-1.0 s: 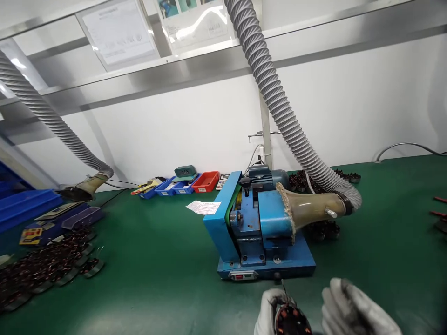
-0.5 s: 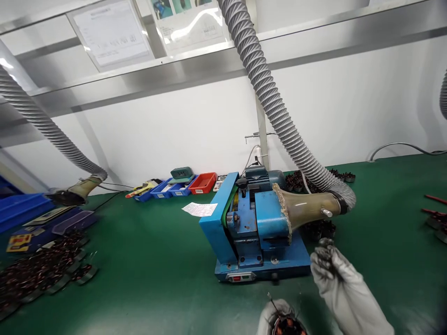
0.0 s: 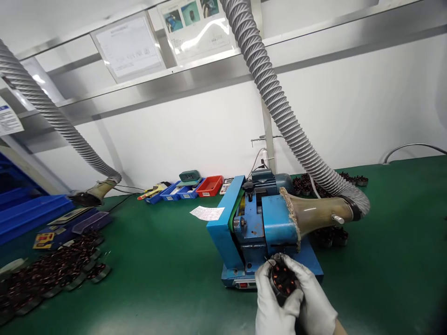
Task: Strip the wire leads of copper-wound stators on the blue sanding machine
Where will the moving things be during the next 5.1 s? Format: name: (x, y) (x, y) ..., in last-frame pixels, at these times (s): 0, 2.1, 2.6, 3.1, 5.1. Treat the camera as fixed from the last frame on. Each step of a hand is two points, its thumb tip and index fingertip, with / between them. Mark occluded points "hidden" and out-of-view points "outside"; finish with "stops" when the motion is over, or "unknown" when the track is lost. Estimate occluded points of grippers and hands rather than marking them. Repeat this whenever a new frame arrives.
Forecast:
copper-wound black stator: (284, 281) hidden hidden (292, 323) (286, 311)
right hand: (285, 255)/(281, 257) (324, 300)/(317, 314) (331, 271)/(323, 266) (324, 268)/(321, 262) (292, 295)/(290, 267)

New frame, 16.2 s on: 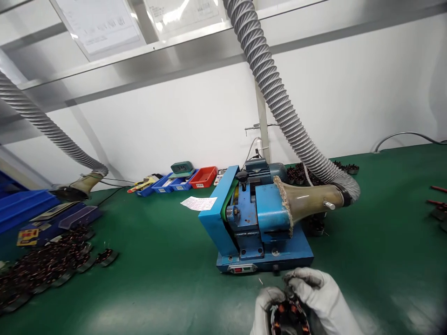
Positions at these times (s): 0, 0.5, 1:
copper-wound black stator: (289, 319) (283, 281) (278, 258)
right hand: (292, 278)/(290, 277) (301, 256)/(298, 258) (275, 251)/(273, 243)

